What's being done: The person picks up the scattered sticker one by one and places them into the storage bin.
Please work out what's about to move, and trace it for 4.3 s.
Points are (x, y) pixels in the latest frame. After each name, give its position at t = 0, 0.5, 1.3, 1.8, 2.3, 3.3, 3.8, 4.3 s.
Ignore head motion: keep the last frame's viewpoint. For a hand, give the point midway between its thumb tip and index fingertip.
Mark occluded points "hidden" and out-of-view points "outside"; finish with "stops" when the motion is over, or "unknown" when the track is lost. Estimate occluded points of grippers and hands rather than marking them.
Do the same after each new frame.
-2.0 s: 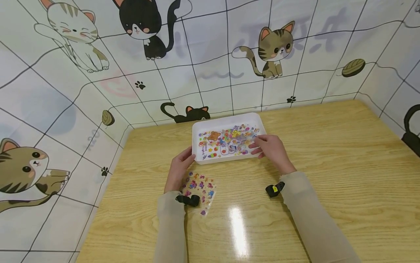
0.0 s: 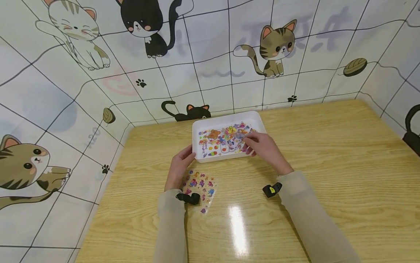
right hand: (245, 140) (230, 155) (217, 169) (213, 182) (214, 186) (215, 188) (215, 183) (215, 180)

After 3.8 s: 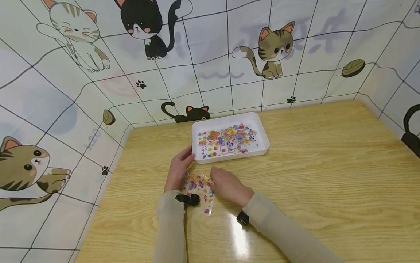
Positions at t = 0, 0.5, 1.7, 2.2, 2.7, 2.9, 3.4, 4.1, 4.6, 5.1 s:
clear sticker sheet with purple, pink and blue stickers: (199, 190) (202, 190) (209, 175) (212, 160) (216, 148) (220, 142) (227, 134) (238, 133) (239, 137) (238, 139)
right hand: (215, 184) (215, 181) (225, 162) (230, 153) (237, 142) (241, 138) (249, 134) (255, 134) stops

